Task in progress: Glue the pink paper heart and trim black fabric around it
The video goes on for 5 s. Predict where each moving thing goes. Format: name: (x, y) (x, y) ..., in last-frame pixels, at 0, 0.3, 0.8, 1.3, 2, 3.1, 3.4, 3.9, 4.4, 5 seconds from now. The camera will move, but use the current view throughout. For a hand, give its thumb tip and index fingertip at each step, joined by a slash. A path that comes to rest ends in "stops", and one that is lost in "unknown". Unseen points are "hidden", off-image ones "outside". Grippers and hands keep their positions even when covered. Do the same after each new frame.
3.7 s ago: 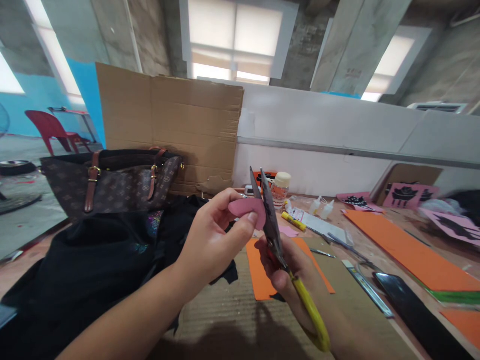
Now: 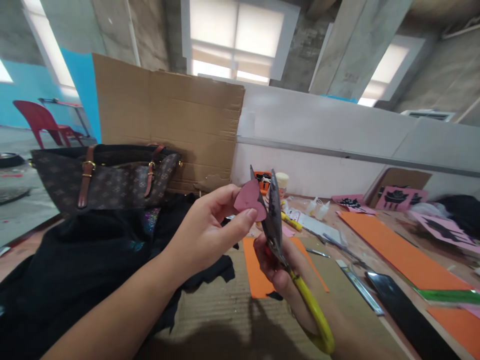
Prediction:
pink paper heart: (250, 200) (250, 200) (249, 199) (254, 204) (277, 228) (251, 201) (248, 204) stops
scissors with red and yellow handles: (277, 252) (278, 252) (276, 251) (284, 242) (324, 231) (276, 247) (274, 247) stops
left hand: (259, 211)/(258, 214) (259, 211)/(255, 216) (258, 210)/(253, 216) (263, 216)/(261, 220) (286, 241)/(285, 243) (249, 211)/(254, 216) (247, 215)/(248, 223) (246, 217)/(244, 226) (245, 216)/(241, 227) (249, 214)/(243, 224)
right hand: (270, 273)/(253, 247) (268, 271)/(254, 248) (267, 271)/(255, 248) (278, 266)/(260, 246) (283, 240)/(292, 225) (271, 276)/(253, 247) (270, 286)/(253, 248) (272, 283)/(252, 250) (271, 282)/(252, 249) (273, 286)/(251, 252)

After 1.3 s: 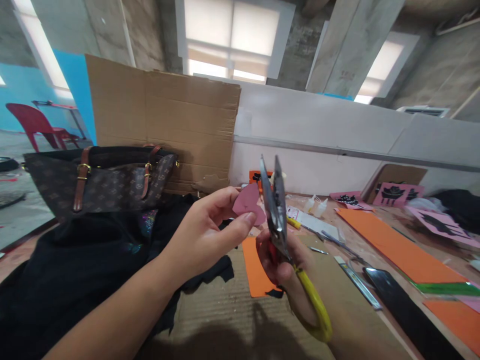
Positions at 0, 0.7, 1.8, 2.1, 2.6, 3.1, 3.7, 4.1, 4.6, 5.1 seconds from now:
pink paper heart: (248, 203) (272, 226) (246, 201) (243, 203) (243, 206) (243, 206) (242, 204) (242, 205) (240, 193) (272, 221)
scissors with red and yellow handles: (280, 240) (319, 228) (272, 245) (270, 246) (270, 247) (269, 246) (269, 248) (269, 248) (309, 218) (318, 251)
left hand: (258, 215)/(256, 219) (282, 239)/(281, 241) (244, 211)/(249, 215) (242, 215)/(243, 222) (241, 216)/(239, 225) (240, 216)/(236, 226) (244, 213)/(238, 223) (244, 216)/(241, 223) (242, 205)/(239, 210) (271, 225)/(267, 227)
right hand: (274, 265)/(256, 245) (279, 238)/(287, 223) (267, 274)/(250, 245) (266, 284)/(250, 247) (268, 281)/(249, 249) (267, 280)/(249, 248) (269, 285)/(248, 251) (274, 289)/(250, 252) (302, 231)/(285, 220) (314, 261)/(313, 246)

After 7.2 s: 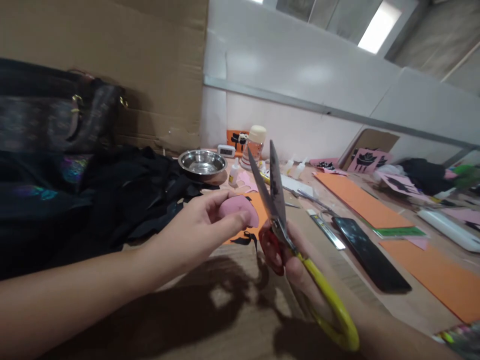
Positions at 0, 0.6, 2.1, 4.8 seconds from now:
pink paper heart: (240, 209) (260, 183) (257, 183) hidden
scissors with red and yellow handles: (281, 231) (295, 225) (288, 230) (236, 252)
left hand: (258, 212)/(255, 223) (273, 189)/(277, 197) (270, 187)/(274, 192) unknown
right hand: (286, 260)/(263, 239) (310, 264)/(265, 238) (284, 253)/(264, 234) (362, 271)/(348, 250)

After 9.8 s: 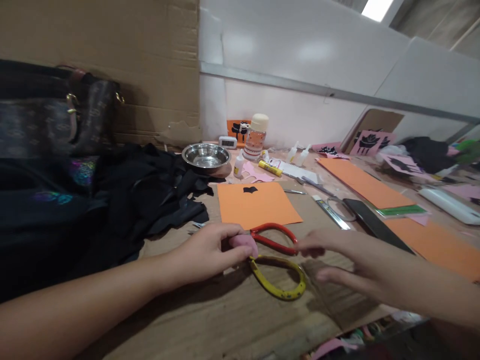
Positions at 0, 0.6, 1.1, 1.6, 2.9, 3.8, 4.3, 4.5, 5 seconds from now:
pink paper heart: (245, 244) (242, 238) (230, 215) (234, 229) (236, 233) stops
scissors with red and yellow handles: (253, 252) (256, 259) (240, 246) (208, 297) stops
yellow glue stick: (271, 168) (271, 168) (271, 168) (267, 165) (253, 261) (267, 233) (263, 241) (267, 242) (268, 249)
yellow glue stick cap: hidden hidden hidden hidden (242, 259) (215, 212) (205, 196) stops
left hand: (253, 251)/(251, 257) (250, 247)/(249, 246) (236, 217)/(236, 225) (235, 234)/(240, 227) (266, 272)/(241, 251) (234, 224)/(231, 196) (249, 232)/(238, 231) (249, 253)/(240, 243) (254, 261)/(243, 247)
right hand: (312, 273)/(290, 257) (253, 248)/(251, 239) (254, 272)/(244, 254) (267, 171)/(262, 172) (258, 267)/(254, 263) (272, 236)/(259, 227) (279, 262)/(262, 237) (288, 229)/(258, 232) (289, 258)/(253, 234)

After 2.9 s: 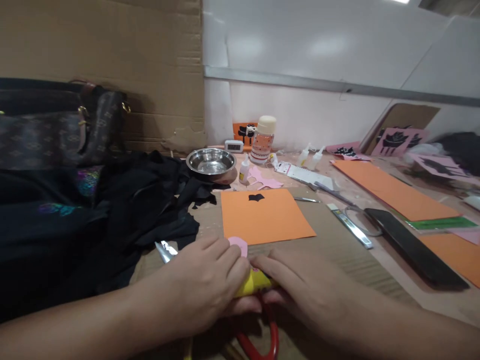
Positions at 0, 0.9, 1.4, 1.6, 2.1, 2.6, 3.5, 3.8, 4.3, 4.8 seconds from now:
yellow glue stick: (257, 281) (273, 248) (264, 265) (268, 267) (269, 278) (269, 271) (258, 275) (268, 264) (269, 251) (305, 199)
yellow glue stick cap: (241, 286) (215, 225) (206, 206) stops
left hand: (269, 308)/(242, 273) (234, 241)/(233, 208) (248, 256)/(238, 252) (249, 283)/(238, 269) (254, 294)/(241, 274) (257, 293)/(241, 272) (266, 306)/(260, 274) (252, 267)/(252, 216) (252, 265)/(257, 236) outside
right hand: (262, 293)/(257, 287) (278, 256)/(264, 244) (286, 294)/(265, 262) (296, 254)/(261, 252) (297, 296)/(255, 256) (292, 252)/(258, 259) (260, 299)/(242, 276) (262, 290)/(252, 271) (263, 275)/(254, 257) (293, 221)/(292, 219)

